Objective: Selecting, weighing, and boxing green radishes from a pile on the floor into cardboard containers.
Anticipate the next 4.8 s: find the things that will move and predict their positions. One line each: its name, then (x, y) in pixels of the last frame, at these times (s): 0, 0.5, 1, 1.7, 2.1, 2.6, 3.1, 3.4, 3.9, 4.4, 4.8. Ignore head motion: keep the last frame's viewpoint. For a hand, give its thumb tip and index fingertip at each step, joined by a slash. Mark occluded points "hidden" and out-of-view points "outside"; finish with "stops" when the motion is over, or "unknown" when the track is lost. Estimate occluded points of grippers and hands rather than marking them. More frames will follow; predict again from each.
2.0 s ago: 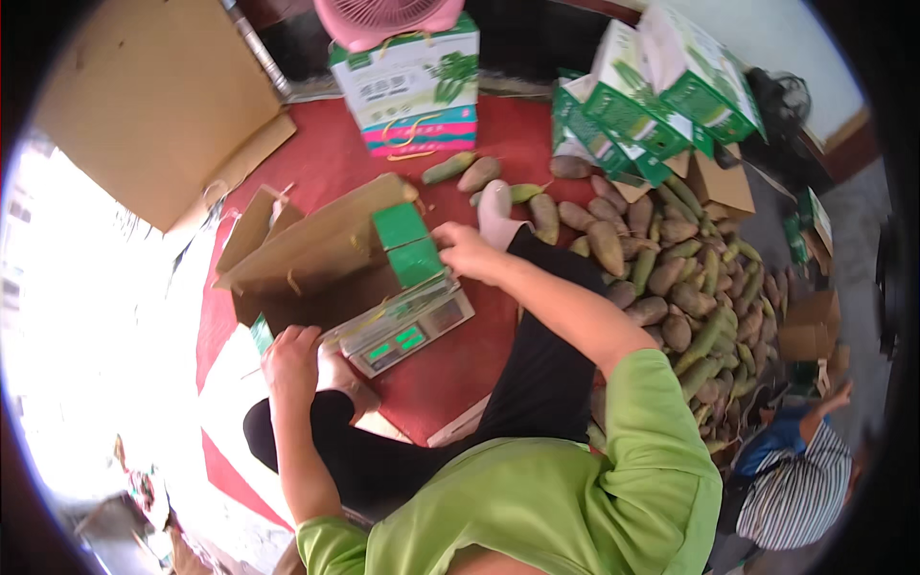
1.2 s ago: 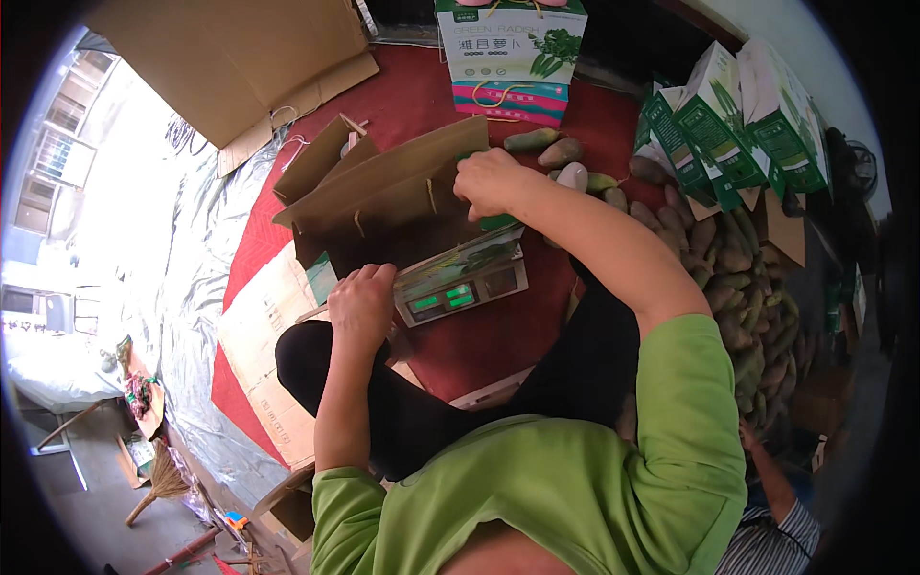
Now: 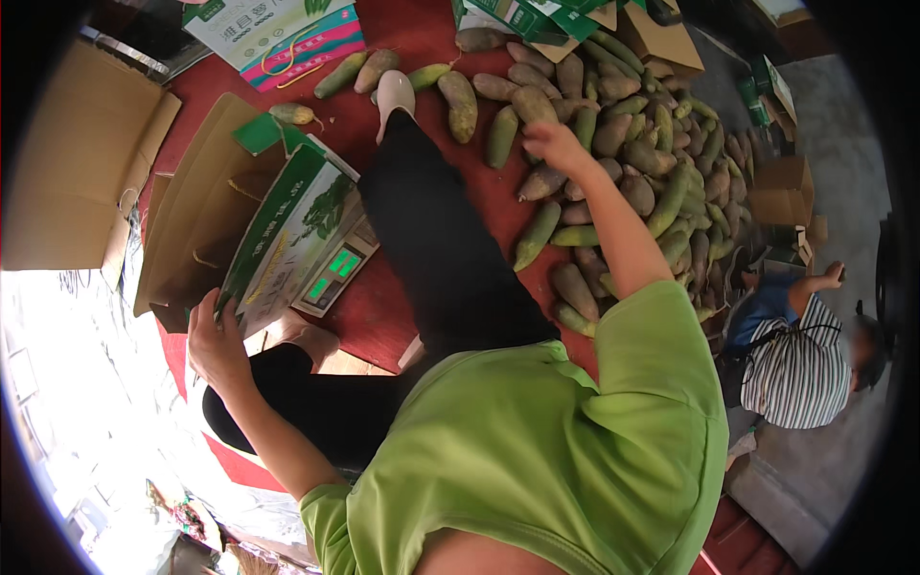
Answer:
open green and white cardboard box: (247, 223) (245, 224) (239, 219) (226, 236) (231, 245) (228, 243) (229, 233) (223, 233) (232, 223) (257, 205) (254, 219)
plump green radish: (536, 234) (536, 234) (536, 234) (557, 217) (566, 210) (545, 166) (118, 235) (205, 252) hidden hidden hidden
left hand: (225, 302)/(215, 291) (221, 310)/(213, 304) (228, 306)/(225, 304) (246, 315)/(242, 305) (256, 325)/(249, 309) (249, 313)/(247, 302) (241, 296)/(242, 290) (242, 294)/(244, 290) (242, 290)/(245, 283) (234, 284)/(231, 276) (216, 288)/(210, 283)
right hand: (525, 145)/(524, 134) (523, 267)/(520, 262) (527, 273)/(526, 271) (540, 199)/(537, 188) (583, 189)/(592, 181) (577, 150)/(586, 138) (245, 116)/(228, 86) (223, 230)/(211, 215) (215, 201)/(209, 191) (534, 226)/(536, 225) (559, 265)/(561, 268)

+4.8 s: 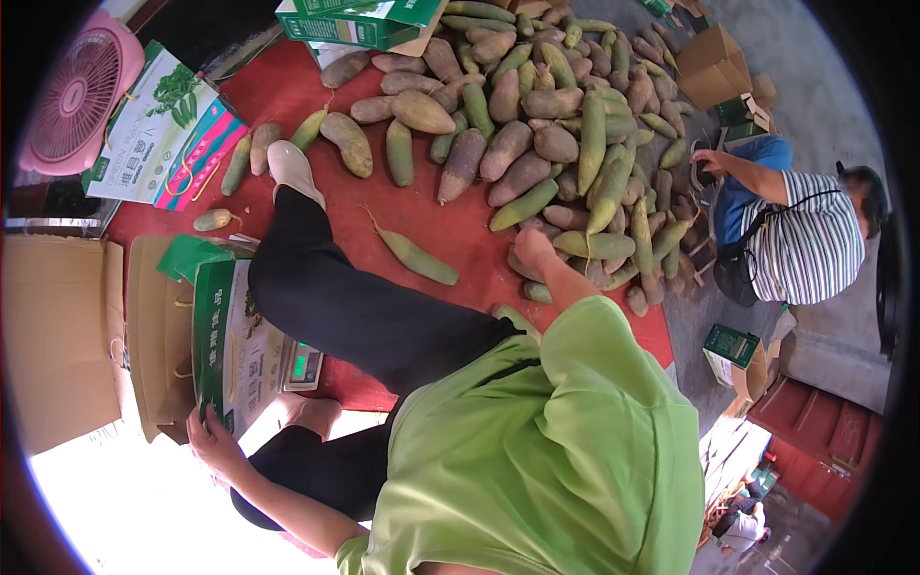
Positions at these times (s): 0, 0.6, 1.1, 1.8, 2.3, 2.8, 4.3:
open green and white cardboard box: (208, 338) (208, 334) (192, 349) (195, 364) (186, 361) (190, 339) (192, 350)
green-brown radish with a thin root: (592, 244) (579, 246) (513, 232) (227, 199) (159, 360) hidden hidden
pale green radish: hidden (554, 282) (554, 282) (554, 282) hidden hidden (515, 210)
left hand: (204, 408)/(198, 406) (207, 407)/(202, 405) (219, 404)/(218, 399) (241, 415)/(233, 400) (230, 410)/(224, 399) (217, 409)/(213, 399) (225, 409)/(222, 402)
right hand: (514, 247)/(519, 249) (586, 235)/(582, 233) (584, 184)/(584, 181) (340, 37)/(321, 48) (165, 325)/(170, 321) (225, 243)/(217, 233) (543, 208)/(544, 178)

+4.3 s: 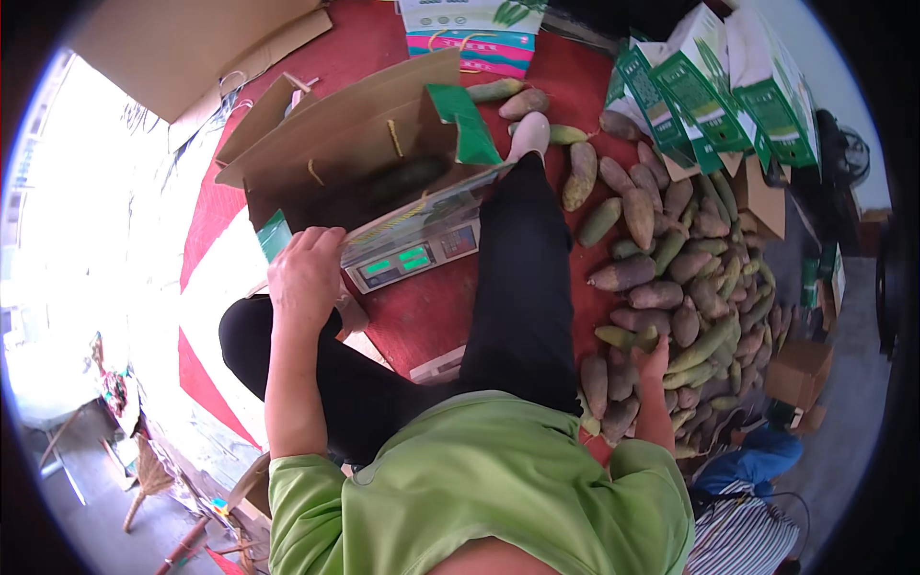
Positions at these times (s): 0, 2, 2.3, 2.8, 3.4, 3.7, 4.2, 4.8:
open green and white cardboard box: (367, 170) (385, 167) (384, 169) (379, 164) (354, 174) (341, 178) (357, 177) (388, 166)
thick brownish radish: (594, 385) (594, 385) (589, 373) (572, 382) (601, 245) (402, 104) hidden hidden
left hand: (334, 242)/(336, 234) (306, 224)/(304, 207) (304, 226)/(302, 210) (319, 235)/(316, 216) (344, 255)/(339, 239) (342, 262)/(344, 240) (324, 254)/(335, 224) (312, 228)/(318, 205)
right hand: (636, 351)/(656, 333) (590, 367)/(601, 357) (580, 381)/(596, 362) (561, 401)/(575, 372) (595, 274)/(622, 237) (465, 160)/(459, 57) (315, 175)/(303, 133) (562, 292)/(564, 288)

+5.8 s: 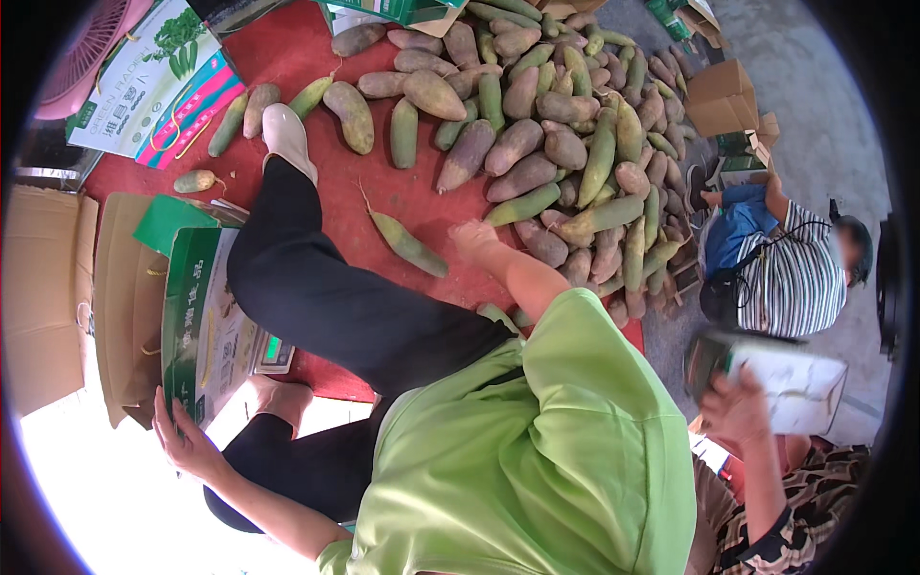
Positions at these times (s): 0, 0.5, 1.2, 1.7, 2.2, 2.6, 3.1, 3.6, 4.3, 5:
open green and white cardboard box: (184, 313) (174, 315) (147, 348) (143, 366) (145, 362) (166, 348) (167, 315) (174, 315) (176, 319) (159, 318)
tapered olive-green radish: (601, 218) (602, 212) (576, 194) (362, 94) (123, 337) hidden hidden hidden hidden hidden
purplish radish: (540, 241) (540, 241) (540, 241) (540, 241) (532, 229) (525, 220) (515, 207) (453, 236) stops
dark green radish: hidden hidden hidden hidden hidden hidden hidden (573, 200) (514, 252) (492, 251)
left hand: (170, 403)/(156, 388) (174, 412)/(158, 396) (198, 409)/(180, 400) (199, 410)/(180, 402) (192, 409)/(177, 399) (184, 413)/(169, 396) (177, 406)/(161, 387) (174, 405)/(159, 388) (174, 409)/(161, 392) (186, 412)/(170, 393)
right hand: (461, 244)/(457, 235) (557, 229)/(554, 219) (552, 161)/(552, 166) (399, 1)/(412, 31) (82, 328)/(92, 318) (112, 381)/(107, 355) (401, 230)/(404, 229) (469, 238)/(472, 233) (526, 242)/(532, 218) (483, 265)/(498, 245)

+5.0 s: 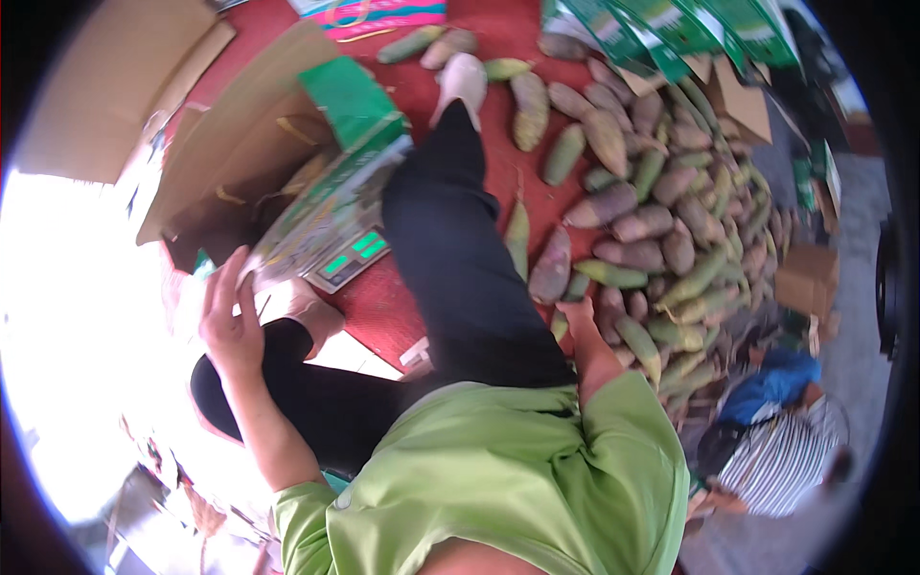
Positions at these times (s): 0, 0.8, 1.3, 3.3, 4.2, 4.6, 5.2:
open green and white cardboard box: (280, 170) (233, 204) (232, 221) (236, 194) (231, 211) (265, 197) (285, 182)
dark green radish: (571, 298) (514, 76) (191, 225) hidden hidden hidden hidden
slender green radish with a long root: (517, 237) hidden hidden hidden (240, 174) hidden hidden
left hand: (244, 277)/(242, 249) (281, 302)/(264, 285) (265, 296)/(257, 285) (264, 308)/(239, 298) (249, 286)/(236, 282) (230, 279)/(226, 271) (208, 274)/(209, 261)
right hand: (556, 305)/(577, 295) (514, 125)/(513, 49) (235, 227)/(209, 191) (474, 177)/(490, 154) (271, 140)/(273, 82) (541, 154)/(544, 141) (570, 274)/(573, 267)

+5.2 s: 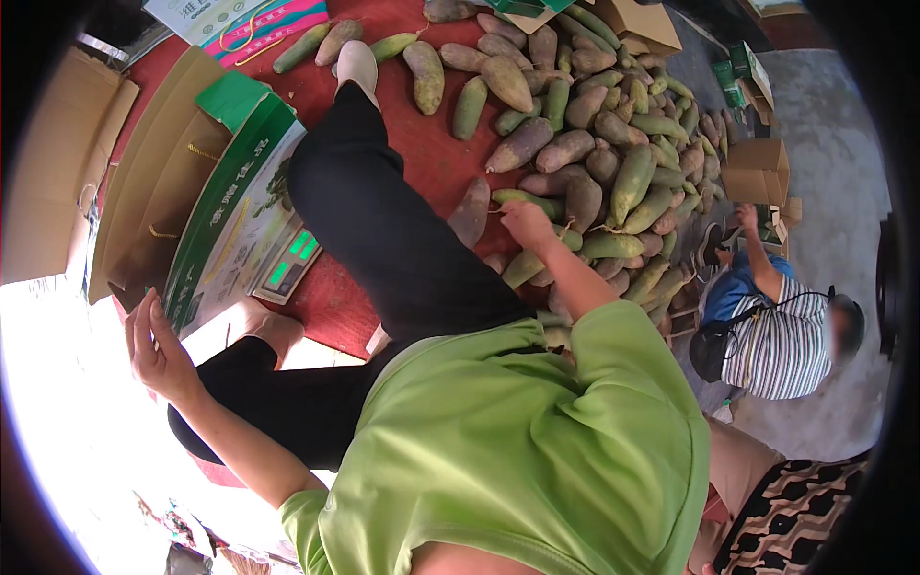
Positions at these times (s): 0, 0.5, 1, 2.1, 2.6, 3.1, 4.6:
open green and white cardboard box: (201, 198) (198, 197) (187, 197) (154, 241) (159, 241) (178, 237) (169, 233)
long yellow-green radish: (535, 259) (535, 259) (525, 249) (171, 28) (162, 233) hidden hidden
left hand: (152, 304)/(151, 292) (161, 301)/(158, 288) (163, 301)/(161, 290) (189, 304)/(178, 302) (179, 300)/(171, 295) (164, 293)/(157, 286) (182, 292)/(169, 282)
right hand: (504, 219)/(505, 212) (560, 240)/(564, 232) (543, 219)/(540, 225) unknown

